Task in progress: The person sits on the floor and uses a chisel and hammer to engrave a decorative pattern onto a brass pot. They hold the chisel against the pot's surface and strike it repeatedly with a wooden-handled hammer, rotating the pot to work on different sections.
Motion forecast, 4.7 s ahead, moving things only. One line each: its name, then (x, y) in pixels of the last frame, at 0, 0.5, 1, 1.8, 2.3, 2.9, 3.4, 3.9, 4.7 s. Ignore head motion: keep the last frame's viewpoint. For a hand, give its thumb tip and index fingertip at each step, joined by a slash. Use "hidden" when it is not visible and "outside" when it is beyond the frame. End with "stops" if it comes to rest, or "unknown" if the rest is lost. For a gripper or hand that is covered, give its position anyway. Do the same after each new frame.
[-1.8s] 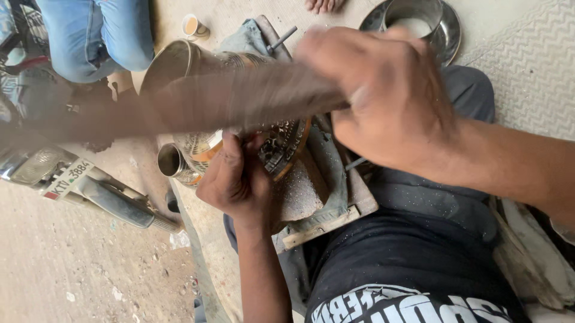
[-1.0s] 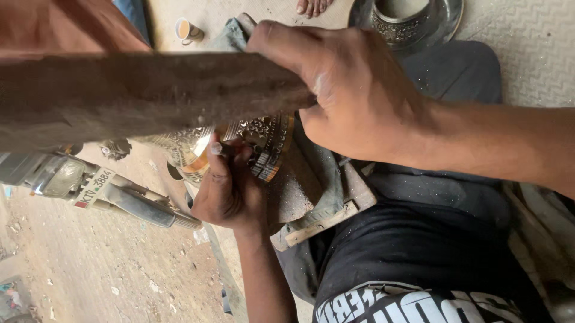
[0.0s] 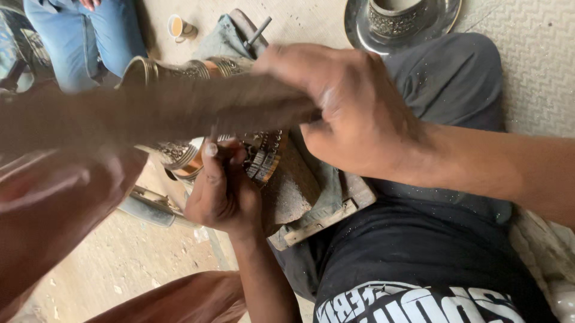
wooden striking stick: (189, 109) (246, 115) (337, 99) (323, 120) (400, 76) (411, 79) (389, 103) (327, 113) (326, 114)
small metal chisel: (220, 151) (242, 147) (264, 144) (263, 141) (263, 139) (264, 143) (274, 138) hidden hidden
left hand: (226, 155)/(206, 145) (227, 149)/(202, 138) (238, 161)/(255, 128) (252, 156)/(254, 130) (247, 157)/(255, 131) (248, 155)/(258, 133) (261, 150)/(267, 131) (256, 147)/(261, 120) (247, 149)/(265, 120)
right hand: (293, 93)/(276, 87) (289, 76)/(288, 84) (395, 116)/(377, 88) (366, 120)/(364, 101) (364, 129)/(368, 114) (358, 134)/(366, 118) (373, 121)/(368, 106) (368, 119)/(364, 100) (362, 129)/(361, 104)

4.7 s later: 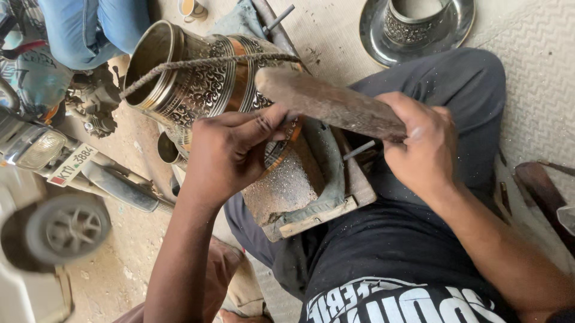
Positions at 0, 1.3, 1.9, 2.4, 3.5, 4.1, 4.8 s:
wooden striking stick: (346, 108) (359, 188) (359, 188) (359, 188) (431, 169) (415, 73) (406, 92)
small metal chisel: hidden (123, 107) hidden hidden (253, 110) (288, 120) (287, 126)
large engraved brass pot: (216, 88) (223, 107) (217, 104) (214, 104) (222, 89) stops
rope loop: (198, 63) hidden (125, 101) hidden (135, 61) stops
left hand: (263, 132)/(290, 103) (133, 104)/(104, 69) (145, 107)/(117, 96) (142, 97)/(115, 82) (258, 136)/(244, 99) (266, 139)/(282, 116) (259, 144)/(283, 118)
right hand: (376, 127)/(381, 101) (126, 103)/(157, 85) (71, 100)/(99, 46) (82, 46)/(120, 8) (401, 174)/(403, 157) (388, 117)/(394, 84) (382, 126)/(395, 103)

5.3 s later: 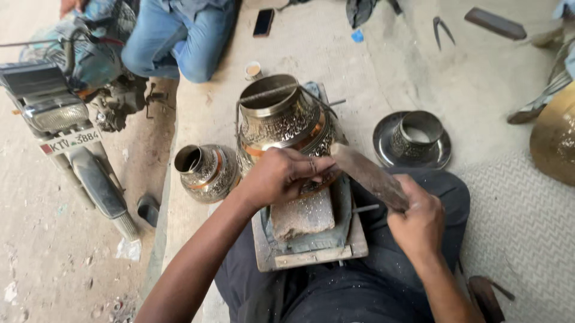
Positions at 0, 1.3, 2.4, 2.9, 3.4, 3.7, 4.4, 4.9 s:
wooden striking stick: (376, 179) (381, 135) (393, 133) (363, 143) (401, 143) (368, 145) (460, 95) (423, 164)
small metal chisel: hidden (318, 150) (321, 154) (324, 154) (325, 155) (324, 155) (322, 149) (305, 135)
left hand: (305, 176)/(339, 158) (300, 167)/(318, 141) (305, 171)/(319, 145) (302, 170)/(321, 144) (302, 171)/(323, 144) (301, 172)/(324, 143) (303, 165)/(316, 140) (308, 150)/(305, 121)
right hand: (383, 195)/(395, 178) (405, 158)/(399, 137) (386, 142)/(373, 131) (387, 156)/(384, 135) (401, 165)/(394, 144) (395, 163)/(394, 145) (386, 135)/(394, 119) (395, 187)/(413, 168)

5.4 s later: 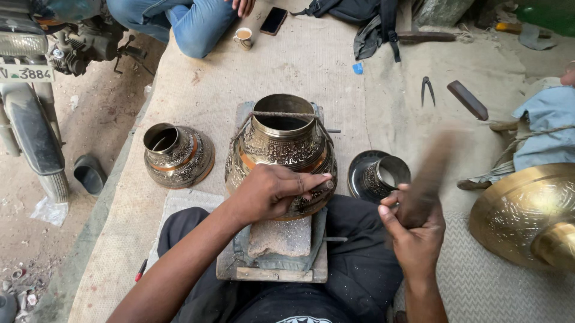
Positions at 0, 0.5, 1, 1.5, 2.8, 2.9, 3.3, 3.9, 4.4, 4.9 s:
wooden striking stick: (425, 184) (361, 196) (410, 200) (361, 199) (434, 166) (369, 180) (354, 186) (344, 205) (362, 194) (341, 206)
small metal chisel: (325, 186) (326, 187) (327, 188) hidden (333, 176) (331, 177) (318, 183) (303, 188) stops
left hand: (297, 192)/(329, 176) (301, 195)/(323, 183) (292, 198)/(324, 183) (291, 196)/(324, 183) (295, 189)/(333, 167) (296, 187)/(334, 167) (288, 189)/(325, 173) (289, 189)/(316, 180) (285, 187)/(308, 178) (289, 186)/(311, 178)
right hand: (380, 206)/(397, 186) (374, 210)/(383, 192) (372, 213)/(385, 196) (369, 215)/(380, 200) (374, 197)/(388, 172) (374, 201)/(380, 178) (371, 208)/(375, 189) (362, 221)/(365, 206) (360, 218)/(365, 210) (360, 216)/(362, 209)

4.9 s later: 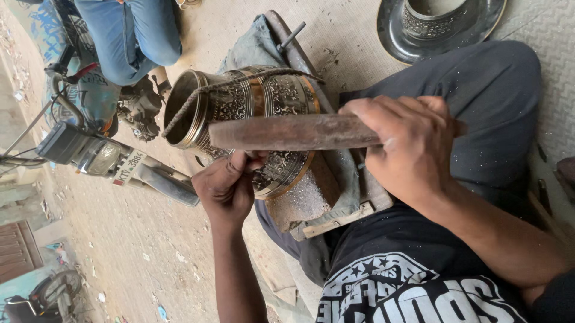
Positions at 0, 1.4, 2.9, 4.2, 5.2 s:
wooden striking stick: (323, 131) (410, 113) (228, 112) (249, 57) (344, 96)
small metal chisel: (252, 156) (212, 169) (220, 164) hidden (241, 163)
left hand: (251, 157)/(247, 145) (231, 173)/(199, 156) (231, 168)/(199, 160) (233, 166)/(185, 152) (247, 169)/(226, 159)
right hand: (360, 121)/(352, 115) (388, 156)/(402, 122) (264, 85)/(223, 76) (290, 49)/(256, 47) (294, 117)/(272, 112)

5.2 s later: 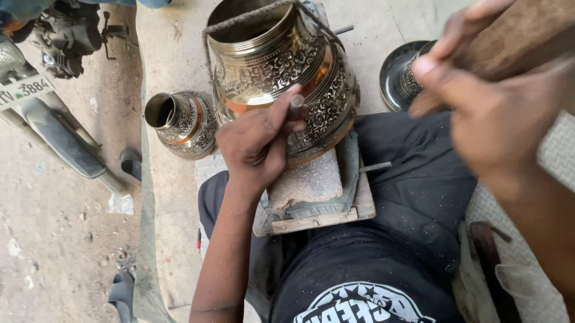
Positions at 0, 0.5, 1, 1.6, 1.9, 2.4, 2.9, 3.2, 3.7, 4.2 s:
wooden striking stick: (512, 49) (424, 48) (346, 83) (339, 88) (326, 39) (374, 87) (480, 111) (360, 119) (455, 110) (361, 112)
small metal chisel: (296, 106) (284, 110) (281, 119) (282, 111) (283, 107) (315, 121) (317, 123) (318, 123) (320, 121) hidden
left hand: (285, 120)/(298, 89) (277, 118)/(289, 94) (272, 120)/(278, 92) (278, 114)/(284, 92) (278, 114)/(289, 93) (301, 131)/(318, 104) (292, 133)/(319, 111) (305, 130)/(321, 109) (310, 129)/(324, 108) (294, 128)/(319, 114)
right hand: (413, 68)/(410, 48) (410, 72)/(398, 51) (410, 79)/(388, 56) (391, 78)/(387, 56) (389, 67)/(387, 47) (427, 104)/(423, 91) (417, 117)/(426, 102) (416, 120)/(408, 109) (407, 124)/(417, 111) (400, 128)/(408, 114)

